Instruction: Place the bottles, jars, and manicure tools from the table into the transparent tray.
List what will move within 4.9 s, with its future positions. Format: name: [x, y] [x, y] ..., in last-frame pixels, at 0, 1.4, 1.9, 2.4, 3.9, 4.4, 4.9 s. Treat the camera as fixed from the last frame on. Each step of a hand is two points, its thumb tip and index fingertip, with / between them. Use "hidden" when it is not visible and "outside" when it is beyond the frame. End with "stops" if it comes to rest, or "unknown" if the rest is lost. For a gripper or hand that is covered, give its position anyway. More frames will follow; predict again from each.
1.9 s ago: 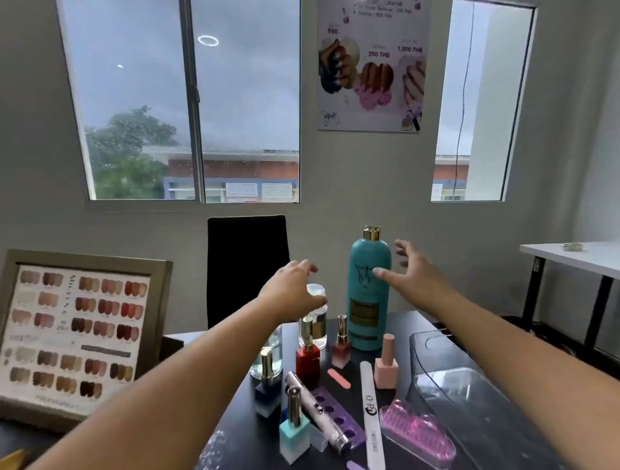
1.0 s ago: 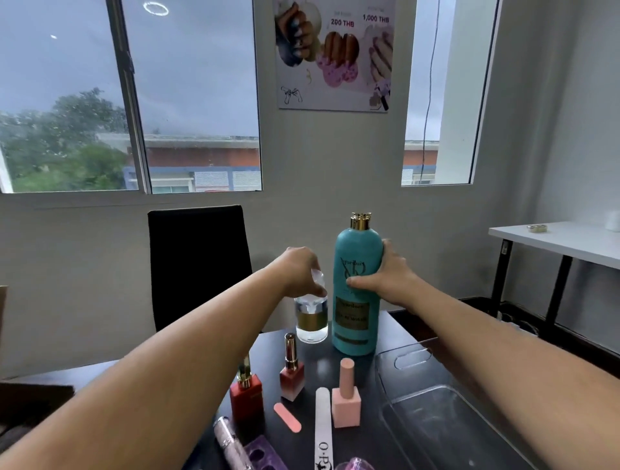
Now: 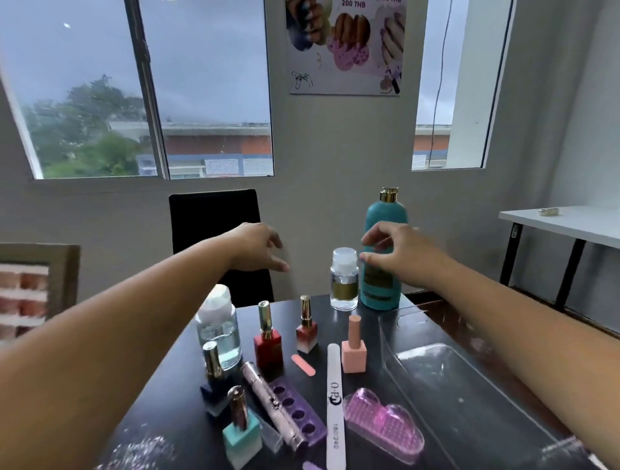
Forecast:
clear pump bottle with white lid: [218, 329] [349, 297] [337, 319] stops
pink nail polish bottle: [354, 349] [409, 312] [395, 334] stops
red nail polish bottle: [267, 341] [267, 341] [267, 341] [260, 349] [302, 320] stops
dusty rose ombre nail polish bottle: [306, 330] [306, 330] [306, 330] [304, 336] [365, 340] stops
navy nail polish bottle: [216, 388] [216, 388] [216, 388] [216, 388] [216, 388] [213, 391] [242, 328]
mint nail polish bottle: [241, 436] [241, 436] [241, 436] [241, 436] [241, 436] [240, 439] [292, 349]
left hand: [291, 268]/[281, 245] [360, 282]/[355, 255] [322, 268]/[315, 247] [268, 318]/[269, 310] [248, 299]/[251, 288] [214, 350]/[217, 347] [241, 297]/[244, 293]
right hand: [357, 255]/[361, 243] [408, 302]/[404, 293] [378, 284]/[372, 276] [301, 310]/[296, 305] [288, 319]/[287, 309] [220, 419]/[215, 406] [288, 319]/[284, 317]

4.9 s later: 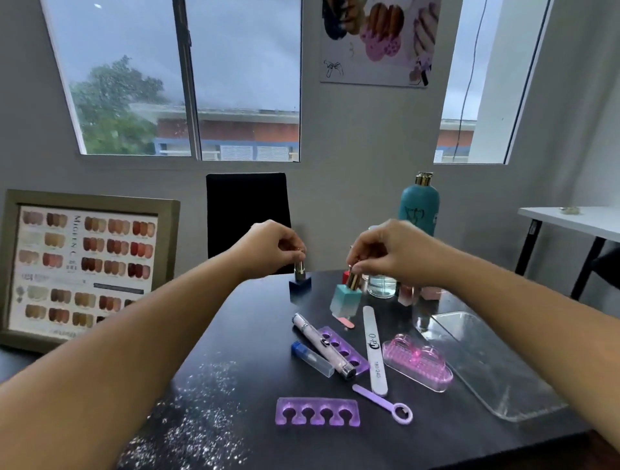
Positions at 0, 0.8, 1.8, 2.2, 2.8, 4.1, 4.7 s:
navy nail polish bottle: [300, 281] [351, 289] [357, 285] stops
mint nail polish bottle: [346, 298] [387, 295] [393, 296] stops
pink plastic nail brush: [418, 362] [418, 362] [416, 362] [412, 337] [517, 301] [514, 342] [514, 342]
metallic pink nail drill pen: [324, 346] [324, 346] [330, 350] [330, 340] [468, 296] hidden hidden
left hand: [302, 255]/[303, 253] [355, 264]/[355, 259] [322, 343]/[330, 336] [321, 333]/[329, 328] [445, 290]/[457, 283] [332, 341]/[338, 315] [324, 350]/[329, 336]
right hand: [349, 270]/[346, 268] [384, 272]/[385, 269] [397, 354]/[404, 341] [397, 325]/[405, 321] [504, 289]/[514, 285] [375, 333]/[390, 329] [368, 359]/[386, 346]

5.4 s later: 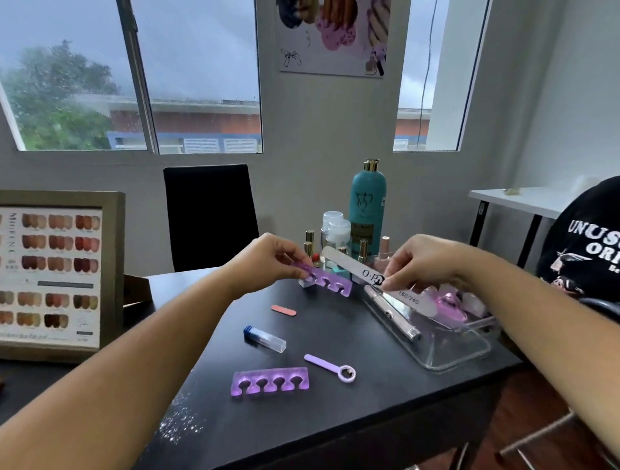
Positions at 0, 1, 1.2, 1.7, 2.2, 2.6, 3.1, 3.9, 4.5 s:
long white OPI nail file: [378, 280] [456, 331] stops
purple toe separator: [324, 279] [413, 302] stops
small clear case with blue cap: [264, 339] [264, 339] [264, 339] [266, 339] [323, 279] [411, 280] [406, 296] [396, 329] [396, 329]
lilac wand tool with ring head: [330, 367] [330, 367] [330, 367] [326, 368] [386, 289] [441, 311] [442, 351] stops
left hand: [309, 277]/[311, 270] [355, 275]/[361, 260] [309, 286]/[314, 275] [259, 346]/[268, 336] [315, 283]/[322, 278] [401, 285]/[408, 276] [402, 289]/[409, 279] [266, 380]/[267, 357] [259, 387]/[259, 371]
right hand: [381, 291]/[388, 289] [403, 284]/[404, 282] [347, 314]/[350, 309] [327, 372]/[330, 373] [390, 296]/[391, 292] [448, 317]/[446, 311] [446, 303]/[444, 297] [292, 317]/[296, 308] [285, 315]/[293, 315]

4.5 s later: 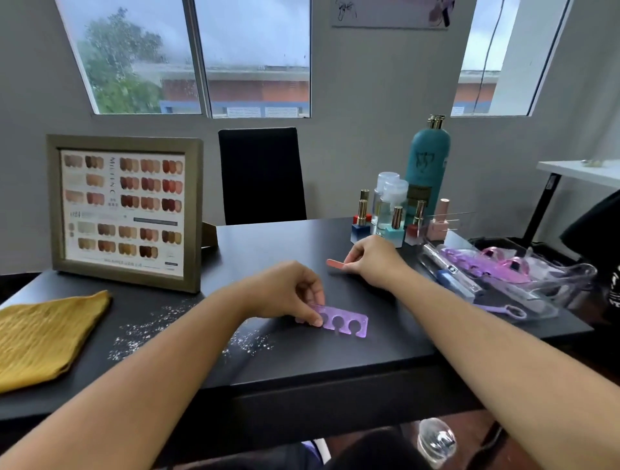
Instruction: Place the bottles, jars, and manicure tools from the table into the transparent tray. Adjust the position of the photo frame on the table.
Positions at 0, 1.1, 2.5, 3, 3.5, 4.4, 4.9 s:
purple toe separator: [335, 320] [475, 245] hidden hidden hidden hidden hidden
small coral nail file: [337, 265] [497, 282] hidden hidden hidden hidden hidden
gold photo frame with nail color chart: [124, 213] [124, 213] [124, 213] [132, 211] [133, 211] [143, 195] [133, 198]
left hand: [318, 323]/[320, 308] [464, 230]/[464, 213] [81, 250]/[60, 230] [74, 254]/[61, 234] [66, 252]/[62, 235] [69, 254]/[61, 238] [66, 258]/[53, 241]
right hand: [339, 267]/[346, 267] [503, 263]/[500, 250] [217, 239]/[222, 222] [215, 237]/[217, 234] [217, 234]/[215, 234] [230, 226]/[229, 229] [217, 252]/[223, 253]

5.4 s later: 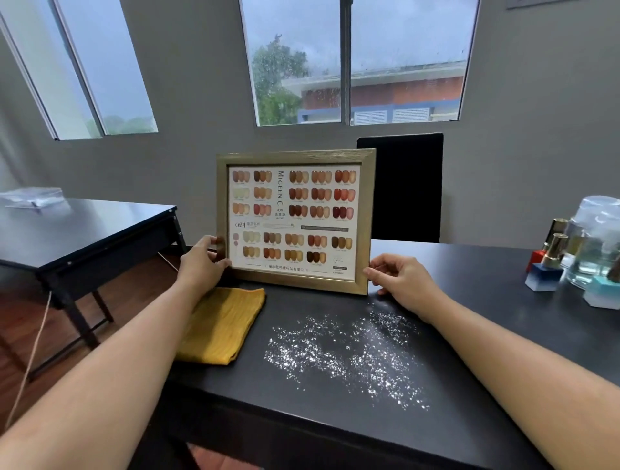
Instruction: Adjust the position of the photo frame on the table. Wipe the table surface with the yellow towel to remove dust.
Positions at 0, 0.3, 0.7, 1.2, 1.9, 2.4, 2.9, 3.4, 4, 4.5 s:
yellow towel: [221, 324] [221, 324] [221, 324] [221, 324] [221, 324] [221, 324] [203, 328] [294, 281] [482, 362] [497, 330]
left hand: [229, 260]/[221, 242] [223, 264]/[219, 243] [223, 262]/[218, 244] [222, 263]/[218, 244] [219, 260]/[209, 242] [198, 284]/[194, 272] [199, 310]/[195, 305] [271, 250]/[266, 255] [416, 312]/[406, 287] [272, 301]/[274, 304]
right hand: [363, 271]/[366, 274] [363, 271]/[365, 271] [363, 268]/[365, 267] [363, 270]/[364, 270] [371, 264]/[376, 269] [253, 287]/[259, 287] [233, 316]/[249, 307] [327, 251]/[334, 253] [499, 343]/[495, 307] [436, 325]/[458, 292]

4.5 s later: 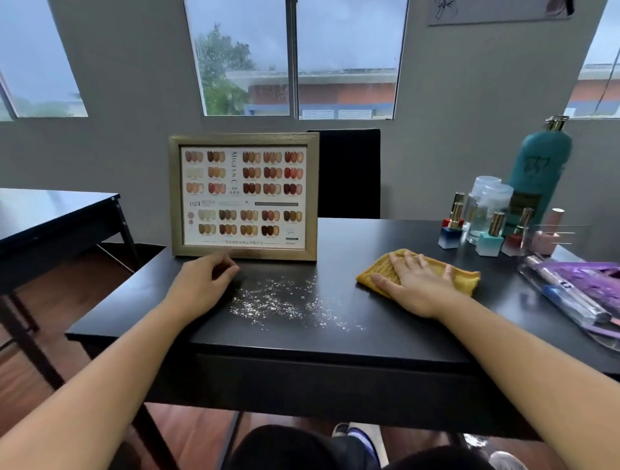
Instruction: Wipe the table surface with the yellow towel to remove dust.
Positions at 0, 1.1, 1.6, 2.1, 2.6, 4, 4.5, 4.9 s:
yellow towel: [417, 275] [370, 274] [359, 288] [336, 293] [341, 302] [361, 302] [323, 305] [278, 306]
left hand: [235, 266]/[237, 269] [220, 277]/[223, 260] [220, 277]/[222, 259] [220, 277]/[222, 260] [221, 277]/[222, 259] [200, 276]/[210, 261] stops
right hand: [372, 275]/[390, 251] [335, 272]/[343, 251] [334, 284]/[321, 266] [313, 269]/[311, 264] [312, 293]/[299, 284] [349, 290]/[330, 294] [272, 289]/[289, 268] [251, 305]/[238, 281]

